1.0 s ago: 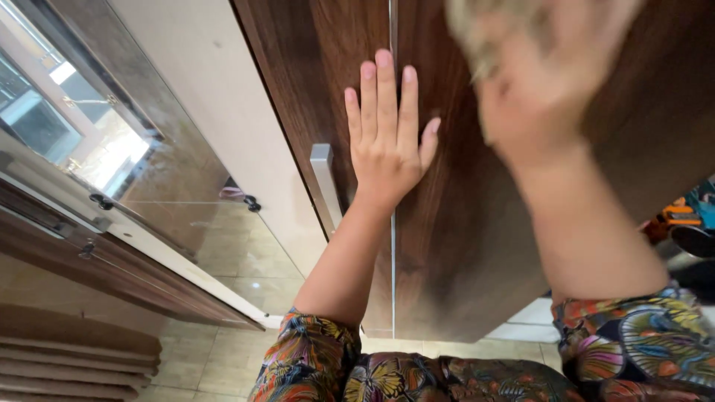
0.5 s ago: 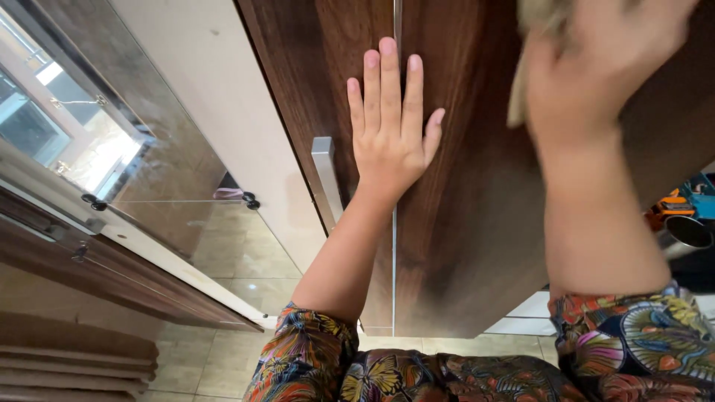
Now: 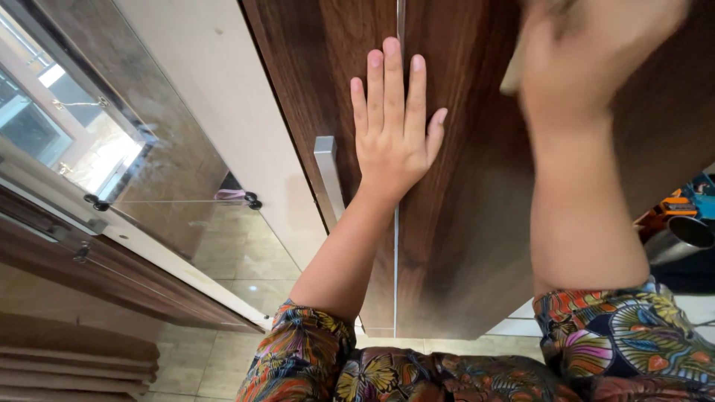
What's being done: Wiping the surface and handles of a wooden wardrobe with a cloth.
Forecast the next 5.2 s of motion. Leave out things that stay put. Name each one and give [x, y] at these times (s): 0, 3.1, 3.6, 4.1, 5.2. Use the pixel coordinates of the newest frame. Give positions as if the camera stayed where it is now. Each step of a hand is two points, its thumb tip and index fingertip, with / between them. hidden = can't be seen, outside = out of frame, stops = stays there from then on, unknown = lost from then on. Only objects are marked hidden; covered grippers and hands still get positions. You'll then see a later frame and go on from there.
beige cleaning cloth: [542, 17] hidden hidden hidden [475, 128]
left hand: [437, 105]/[414, 57] [366, 91]/[308, 43] [347, 113]/[276, 72] [349, 130]/[275, 90] [418, 100]/[383, 57]

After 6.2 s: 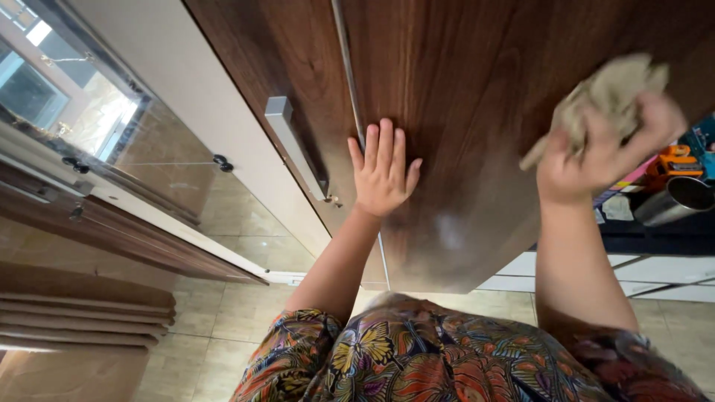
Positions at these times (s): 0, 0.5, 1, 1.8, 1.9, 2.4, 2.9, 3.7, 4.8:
beige cleaning cloth: [609, 100] [529, 166] [497, 155] [539, 186] [582, 168] [453, 165] [657, 119] [631, 122] [498, 71]
left hand: [418, 158]/[398, 127] [415, 159]/[396, 131] [418, 164]/[394, 131] [412, 149]/[388, 119] [410, 149]/[386, 120] [405, 150]/[388, 120] [385, 150]/[365, 123] [388, 154]/[370, 127] [379, 164]/[368, 128]
right hand: [558, 125]/[573, 105] [504, 173]/[514, 162] [475, 169]/[476, 163] [517, 189]/[532, 186] [562, 175]/[575, 171] [439, 178]/[439, 169] [684, 109]/[670, 108] [584, 133]/[638, 120] [461, 106]/[476, 81]

